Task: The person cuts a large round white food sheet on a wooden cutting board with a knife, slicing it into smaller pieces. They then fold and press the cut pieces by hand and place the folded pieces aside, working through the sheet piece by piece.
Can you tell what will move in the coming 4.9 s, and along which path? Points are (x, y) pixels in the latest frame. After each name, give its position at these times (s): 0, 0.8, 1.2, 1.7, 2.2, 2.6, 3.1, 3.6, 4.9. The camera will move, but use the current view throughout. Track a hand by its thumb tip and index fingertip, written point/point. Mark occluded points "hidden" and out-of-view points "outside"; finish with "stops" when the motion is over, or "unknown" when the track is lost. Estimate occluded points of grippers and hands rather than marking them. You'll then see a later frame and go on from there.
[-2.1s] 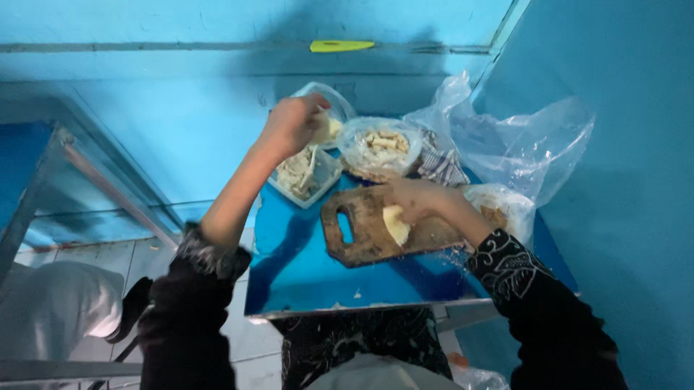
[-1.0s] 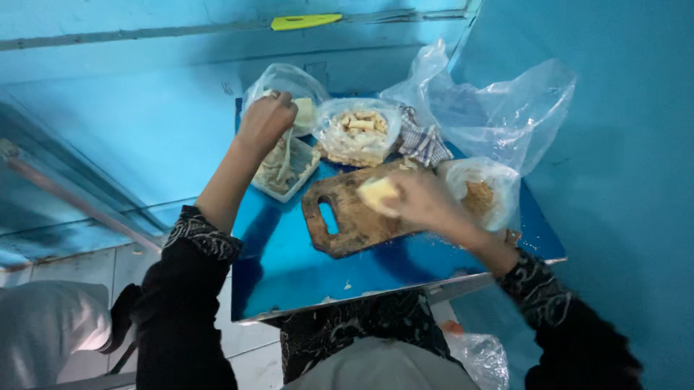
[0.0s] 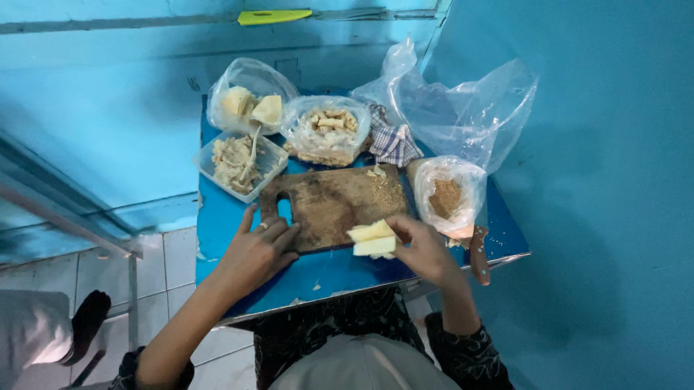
stack of pale yellow wrapper pieces: (373, 238) (297, 248) (390, 225) (318, 243) (302, 243) (304, 241) (290, 243) (291, 246) (296, 251)
thin triangular wrapper piece: hidden hidden hidden hidden hidden hidden hidden (326, 225) (294, 198)
left hand: (294, 258)/(296, 225) (269, 243)/(253, 221) (278, 256)/(269, 233) (297, 243)/(315, 229) (319, 255)/(302, 238) (314, 256)/(315, 251) (297, 255)/(299, 247) (295, 259)/(298, 251) (311, 255)/(302, 248)
right hand: (381, 243)/(377, 229) (316, 251)/(320, 239) (407, 233)/(410, 221) (339, 243)/(341, 216) (327, 255)/(329, 249) (330, 250)/(329, 243) (346, 234)/(342, 232) (357, 222)/(359, 211) (334, 245)/(329, 242)

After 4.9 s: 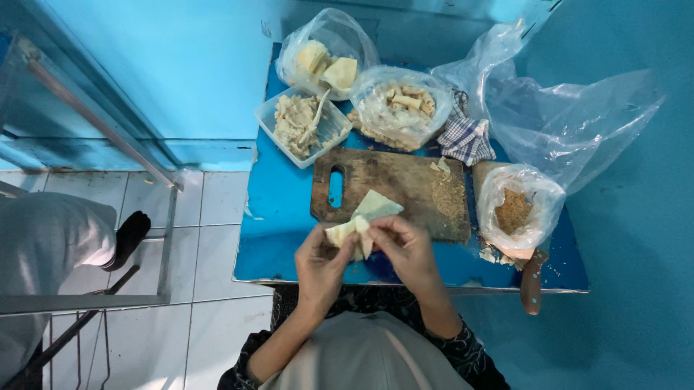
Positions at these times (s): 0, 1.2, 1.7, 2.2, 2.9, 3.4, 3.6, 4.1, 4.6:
stack of pale yellow wrapper pieces: (349, 235) (315, 238) stops
thin triangular wrapper piece: (362, 227) (442, 219) (380, 178) (371, 193) stops
left hand: (355, 237)/(347, 227) (362, 157)/(372, 147) (354, 178)/(360, 170) (337, 208)/(344, 192) (272, 89)/(268, 77) (258, 110)/(256, 114) (286, 131)/(278, 137) (290, 140)/(281, 143) (305, 160)/(305, 148)
right hand: (378, 231)/(373, 226) (457, 220)/(455, 214) (379, 204)/(371, 192) (388, 195)/(379, 173) (323, 94)/(310, 83) (319, 105)/(319, 83) (336, 101)/(319, 81) (345, 138)/(327, 138) (349, 132)/(324, 133)

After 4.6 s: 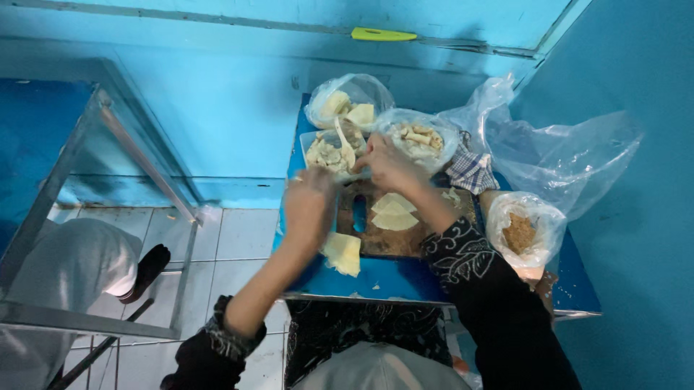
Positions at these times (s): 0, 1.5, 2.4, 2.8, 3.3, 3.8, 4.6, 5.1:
left hand: (330, 191)/(330, 181) (422, 274)/(392, 224) (409, 258)/(392, 225) (365, 239)/(356, 229) (372, 232)/(362, 224) (369, 236)/(362, 229) (374, 236)/(374, 228) (382, 232)/(390, 220)
right hand: (368, 167)/(347, 168) (414, 237)/(392, 204) (523, 239)/(528, 208) (511, 233)/(529, 214) (388, 229)/(394, 218) (393, 234)/(390, 212) (406, 227)/(413, 208) (405, 227)/(410, 206)

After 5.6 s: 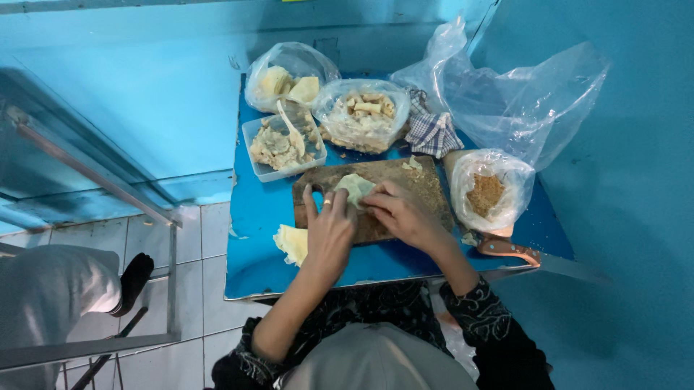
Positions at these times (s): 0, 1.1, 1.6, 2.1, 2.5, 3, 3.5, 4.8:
thin triangular wrapper piece: (357, 199) (355, 220) (355, 218) (356, 215) (358, 210) (350, 211) (385, 94) hidden
knife with wooden handle: (515, 251) (515, 251) (515, 251) (515, 251) (515, 251) (515, 251) (515, 251) (510, 271)
left hand: (345, 216)/(346, 210) (348, 239)/(343, 232) (346, 223)/(345, 211) (350, 218)/(344, 209) (345, 200)/(334, 185) (323, 212)/(313, 196) (332, 222)/(321, 206) (316, 252)/(310, 243)
right hand: (369, 212)/(362, 199) (367, 234)/(369, 225) (362, 225)/(364, 215) (363, 219)/(369, 209) (363, 201)/(367, 190) (357, 217)/(361, 211) (364, 101)/(381, 77) (527, 274)/(514, 248)

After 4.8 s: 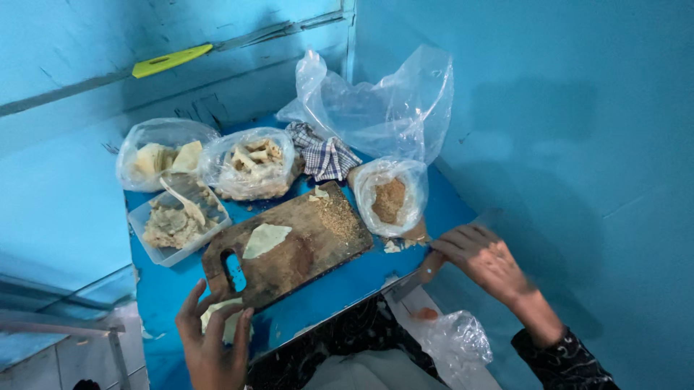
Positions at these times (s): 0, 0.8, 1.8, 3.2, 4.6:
knife with wooden handle: (438, 260) (342, 150) stops
left hand: (249, 314)/(239, 309) (203, 321)/(187, 314) (271, 257)/(270, 247) (265, 239)/(264, 228) (265, 240)/(260, 232)
right hand: (453, 257)/(433, 238) (354, 132)/(323, 125) (385, 186)/(392, 173) (283, 226)/(283, 218) (276, 238)/(278, 224)

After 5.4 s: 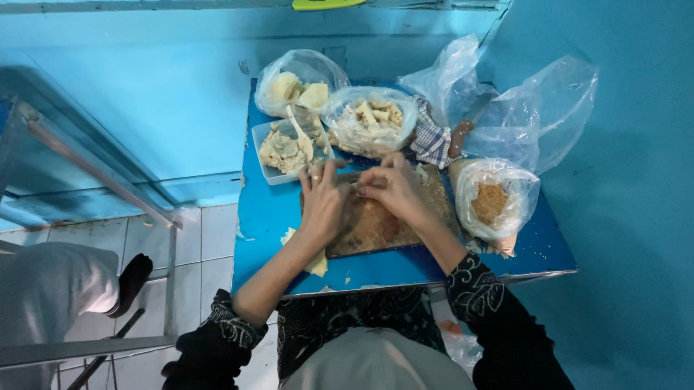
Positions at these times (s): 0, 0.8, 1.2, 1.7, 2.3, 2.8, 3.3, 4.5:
thin triangular wrapper piece: (355, 188) (355, 188) (354, 207) (352, 234) (356, 226) (361, 233) (363, 239) (355, 246)
left hand: (354, 202)/(350, 194) (347, 189)/(350, 180) (342, 225)/(342, 210) (345, 236)/(339, 228) (335, 223)/(331, 208) (352, 239)/(356, 228) (365, 250)/(360, 233) (346, 256)/(344, 244)
right hand: (359, 190)/(362, 180) (362, 191)/(363, 180) (363, 222)/(362, 210) (359, 236)/(364, 226) (366, 225)/(358, 212) (371, 233)/(364, 228) (376, 231)/(369, 224) (364, 260)/(362, 224)

